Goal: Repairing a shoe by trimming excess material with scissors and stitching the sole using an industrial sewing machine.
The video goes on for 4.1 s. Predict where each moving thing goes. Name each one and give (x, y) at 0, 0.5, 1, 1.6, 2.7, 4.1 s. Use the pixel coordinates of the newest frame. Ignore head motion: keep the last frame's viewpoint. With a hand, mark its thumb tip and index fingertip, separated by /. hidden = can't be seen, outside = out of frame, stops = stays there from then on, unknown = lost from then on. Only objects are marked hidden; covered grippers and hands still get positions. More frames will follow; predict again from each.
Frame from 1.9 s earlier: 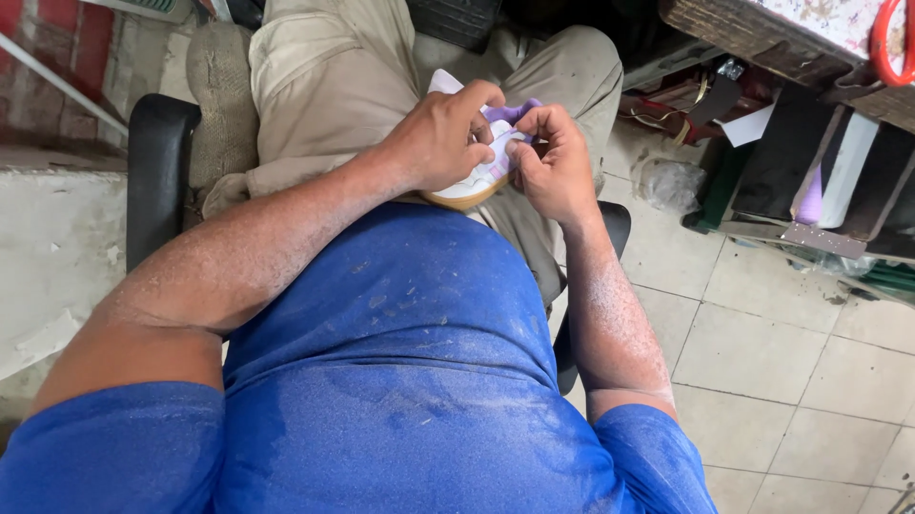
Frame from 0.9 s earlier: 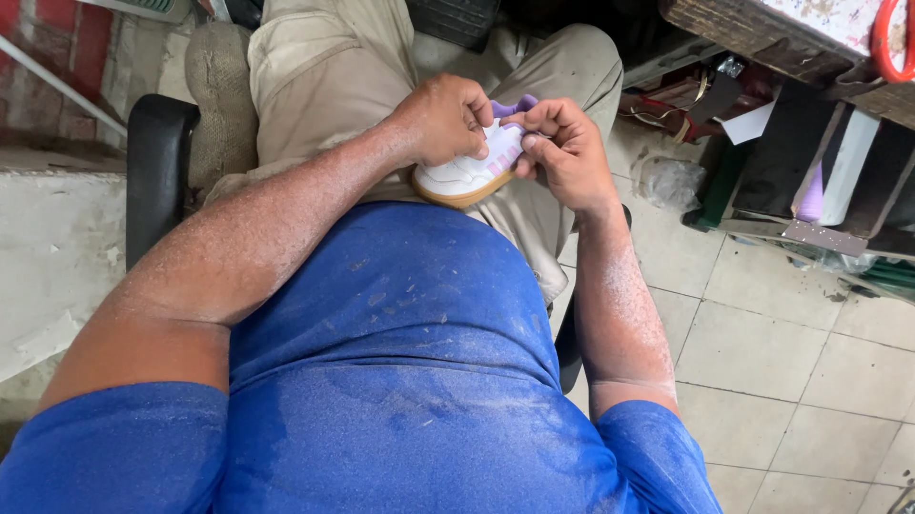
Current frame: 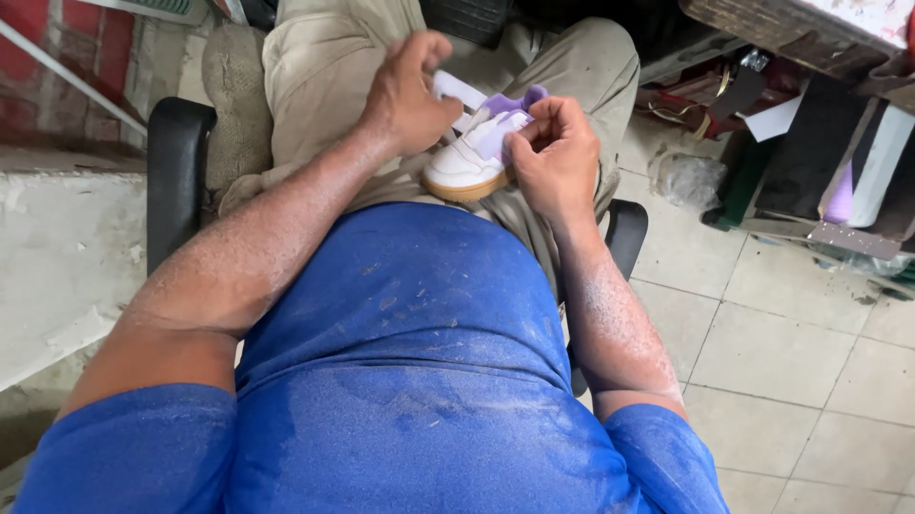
left hand: (446, 100)/(448, 59) (454, 104)/(446, 55) (476, 148)/(493, 126) (486, 130)/(491, 93) (491, 144)/(495, 111) (477, 157)/(478, 157)
right hand: (517, 138)/(529, 117) (514, 137)/(529, 112) (518, 137)/(532, 110) (511, 135)/(531, 110) (515, 147)/(525, 126) (529, 143)/(518, 136)

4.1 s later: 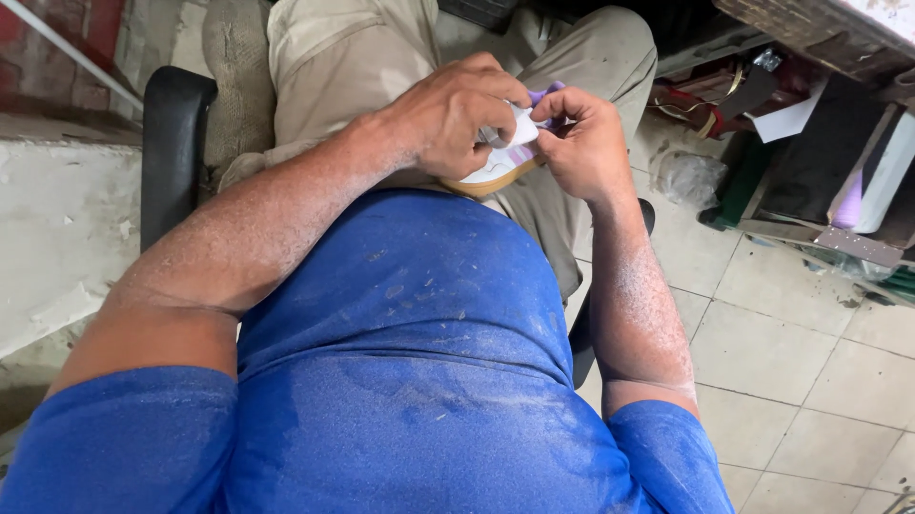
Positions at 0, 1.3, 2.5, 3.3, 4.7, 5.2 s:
small white and purple sneaker: (503, 147) (495, 144) (497, 145) outside (505, 145) (505, 155)
red-handled scissors: outside outside outside outside (585, 222) (571, 213)
left hand: (490, 145)/(491, 146) (456, 91)/(458, 65) (517, 140)/(539, 75) (517, 1)/outside (508, 130)/(530, 94) (512, 137)/(536, 108)
right hand: (543, 133)/(533, 125) (529, 138)/(549, 118) (525, 138)/(550, 119) outside (579, 257)/(570, 220) (572, 243)/(557, 209)

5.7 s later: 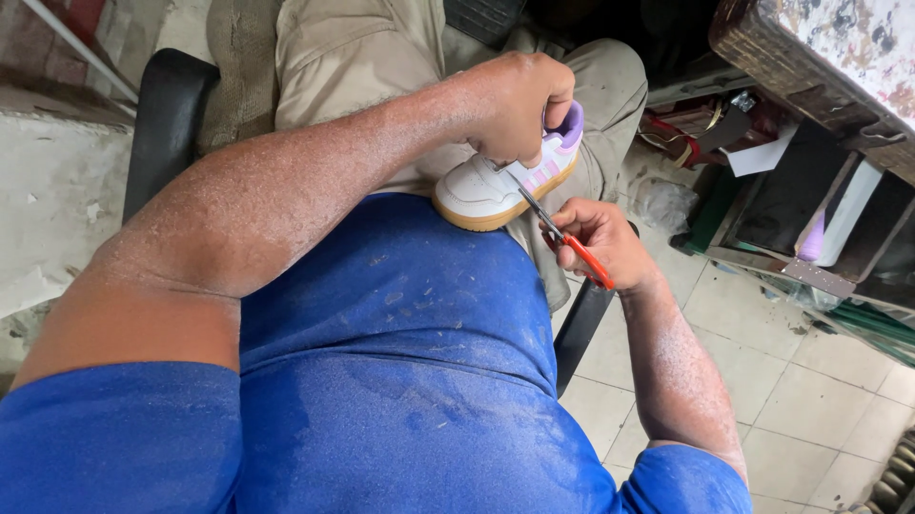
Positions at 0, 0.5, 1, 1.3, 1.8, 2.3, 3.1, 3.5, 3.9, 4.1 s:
small white and purple sneaker: (512, 171) (509, 153) (493, 154) (483, 154) (483, 153) (491, 158) (479, 162) stops
red-handled scissors: (563, 237) (571, 251) (541, 244) stops
left hand: (519, 153)/(544, 130) (518, 134)/(542, 106) (510, 150)/(534, 100) (504, 145)/(524, 100) (454, 102)/(477, 58) (486, 153)/(503, 151) (480, 145)/(498, 147) (484, 138)/(503, 146) (482, 146)/(500, 146) (499, 144)/(518, 121)
right hand: (558, 256)/(550, 237) (551, 270)/(558, 240) (525, 154)/(543, 129) (515, 141)/(538, 133) (518, 143)/(542, 142) (527, 154)/(541, 141) (526, 151)/(541, 139) stops

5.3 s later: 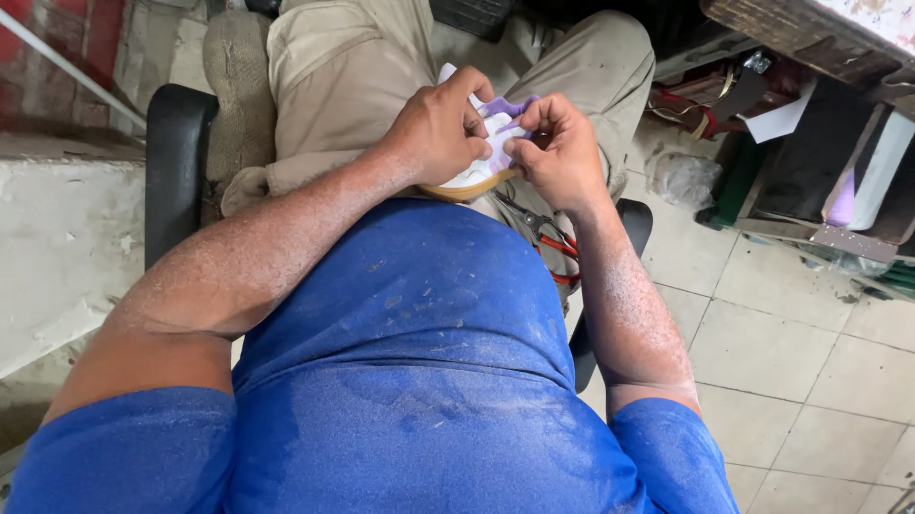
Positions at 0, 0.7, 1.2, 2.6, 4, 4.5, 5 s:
small white and purple sneaker: (486, 150) (474, 152) (476, 152) (480, 141) (516, 12) outside outside
red-handled scissors: (548, 238) (548, 238) (548, 238) (722, 235) outside stops
left hand: (484, 153)/(485, 106) (476, 129)/(487, 112) (480, 143)/(488, 126) (481, 118)/(481, 90) (493, 14)/outside outside outside
right hand: (509, 142)/(528, 129) (508, 140)/(526, 127) (507, 139)/(524, 125) (719, 240)/(727, 194) outside outside outside

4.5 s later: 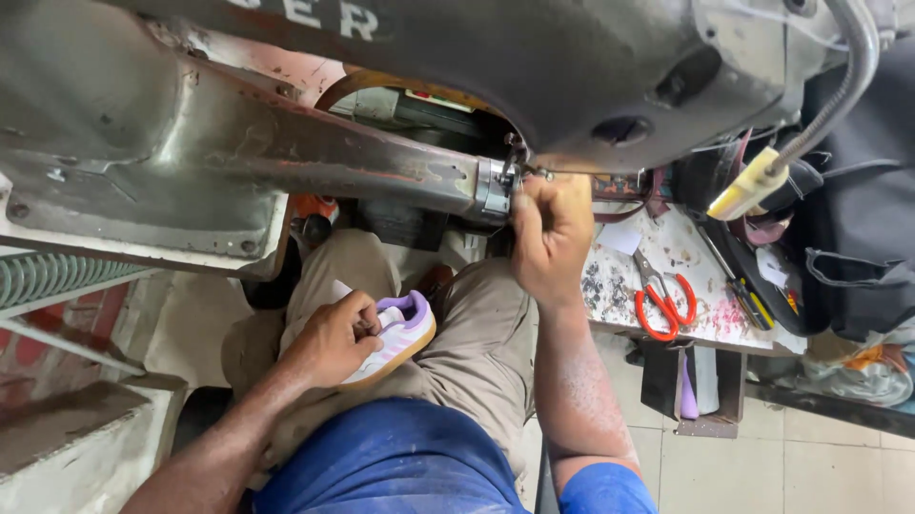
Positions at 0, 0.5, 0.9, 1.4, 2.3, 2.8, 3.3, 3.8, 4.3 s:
small white and purple sneaker: (387, 340) (380, 316) (388, 277) (375, 328) (353, 339) (360, 337) (353, 332) (350, 329) (360, 338)
white sewing thread: (518, 200) (492, 237) (472, 243) stops
left hand: (374, 344)/(370, 326) (366, 324)/(361, 310) (378, 303)/(372, 315) (381, 356)/(376, 371) (373, 373)/(370, 382) (370, 377)/(367, 384) (360, 375)/(363, 376) (361, 374)/(363, 371) (376, 379)/(373, 377)
right hand: (524, 198)/(520, 208) (482, 263)/(483, 273) (449, 317)/(477, 293) (394, 374)/(388, 331) (373, 379)/(358, 367) (393, 373)/(379, 371) (352, 389)/(361, 386) (357, 379)/(356, 378) (370, 383)/(370, 380)

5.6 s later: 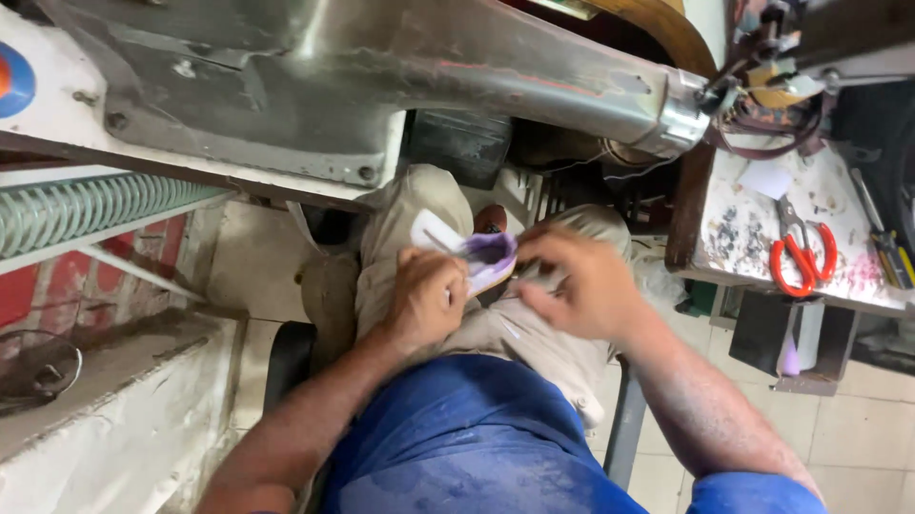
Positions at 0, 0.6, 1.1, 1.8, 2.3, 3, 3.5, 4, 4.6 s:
small white and purple sneaker: (466, 263) (647, 234) (666, 227) (685, 225) (691, 209) (592, 356) (550, 326) (533, 317) (673, 244)
white sewing thread: (632, 174) (632, 174) (632, 174) (632, 174) (632, 174) (632, 174) (769, 107) (739, 134) hidden
left hand: (466, 281)/(452, 295) (630, 218)/(615, 206) (660, 208)/(644, 195) (681, 184)/(655, 176) (676, 173)/(638, 168) (588, 343)/(561, 322) (538, 316)/(512, 300) (519, 311)/(497, 293) (648, 226)/(625, 213)
right hand: (507, 290)/(505, 258) (674, 227)/(680, 194) (685, 202)/(693, 185) (703, 172)/(712, 165) (700, 150)/(706, 140) (636, 185)/(673, 124) (748, 127)/(757, 113) (715, 130)/(713, 132) (763, 277)/(704, 182)

